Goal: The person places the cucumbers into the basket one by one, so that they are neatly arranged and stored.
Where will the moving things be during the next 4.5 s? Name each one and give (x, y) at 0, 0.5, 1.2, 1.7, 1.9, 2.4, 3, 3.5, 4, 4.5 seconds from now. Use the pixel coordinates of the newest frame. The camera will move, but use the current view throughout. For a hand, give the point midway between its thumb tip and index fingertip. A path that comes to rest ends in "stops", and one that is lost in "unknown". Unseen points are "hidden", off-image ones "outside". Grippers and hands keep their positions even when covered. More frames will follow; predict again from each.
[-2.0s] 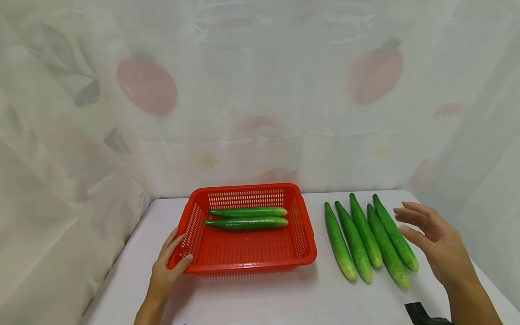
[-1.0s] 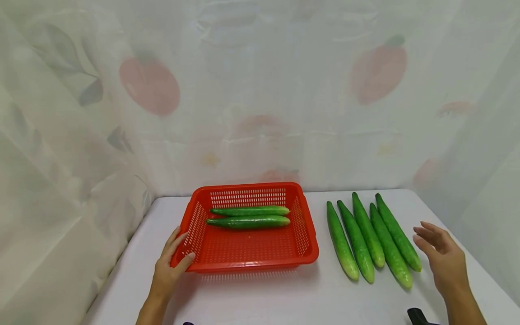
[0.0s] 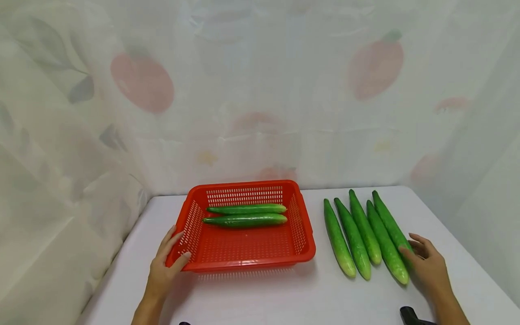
long green cucumber: (395, 229) (395, 229) (403, 226) (399, 216) (395, 210) (379, 197) (357, 189) (336, 186) (313, 188) (295, 191)
right hand: (402, 241) (404, 243) (419, 239) (416, 233) (413, 227) (402, 214) (383, 203) (364, 198) (338, 197) (318, 198)

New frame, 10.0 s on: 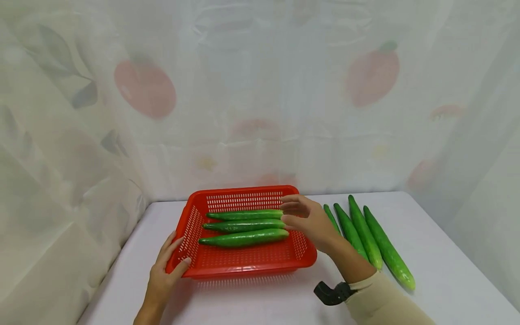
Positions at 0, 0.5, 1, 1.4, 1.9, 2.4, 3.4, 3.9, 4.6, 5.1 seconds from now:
right hand: (276, 210) (303, 212) (336, 213) (365, 216) (388, 220) (403, 231) (406, 247) (396, 255) (392, 260) (403, 260)

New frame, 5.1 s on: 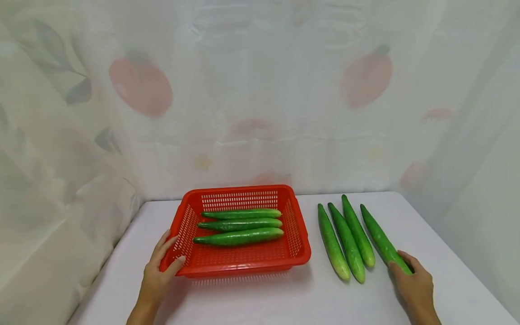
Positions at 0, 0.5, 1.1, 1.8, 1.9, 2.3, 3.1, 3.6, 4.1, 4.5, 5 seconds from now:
long green cucumber: (386, 246) (389, 240) (382, 232) (361, 215) (357, 212) (343, 205) (309, 204) (287, 209) (271, 214) (255, 219) (246, 227)
right hand: (394, 258) (402, 255) (393, 246) (376, 228) (373, 225) (362, 218) (329, 212) (307, 214) (290, 218) (277, 221) (265, 226)

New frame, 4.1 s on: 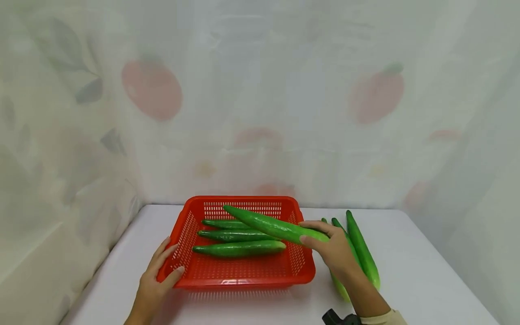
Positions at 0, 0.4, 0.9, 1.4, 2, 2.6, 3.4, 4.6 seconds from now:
long green cucumber: (276, 227) (260, 232) (249, 239) (242, 248) (242, 267) (236, 274) stops
right hand: (295, 233) (281, 234) (268, 239) (256, 244) (248, 261) (248, 269) (247, 265) (282, 241)

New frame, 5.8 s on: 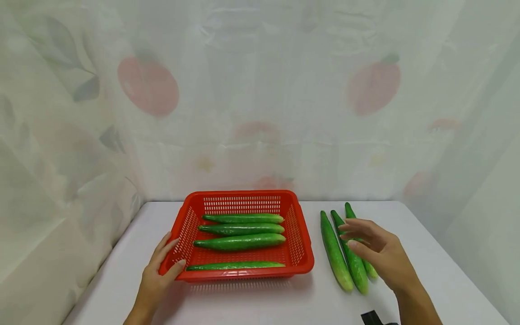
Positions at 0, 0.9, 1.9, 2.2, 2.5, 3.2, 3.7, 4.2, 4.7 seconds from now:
long green cucumber: (358, 235) (358, 235) (358, 235) (362, 240) (362, 241) (370, 239) (370, 229) (364, 220) (357, 216)
right hand: (344, 234) (371, 233) (373, 246) (368, 250) (371, 252) (385, 252) (384, 246) (381, 236) (377, 234)

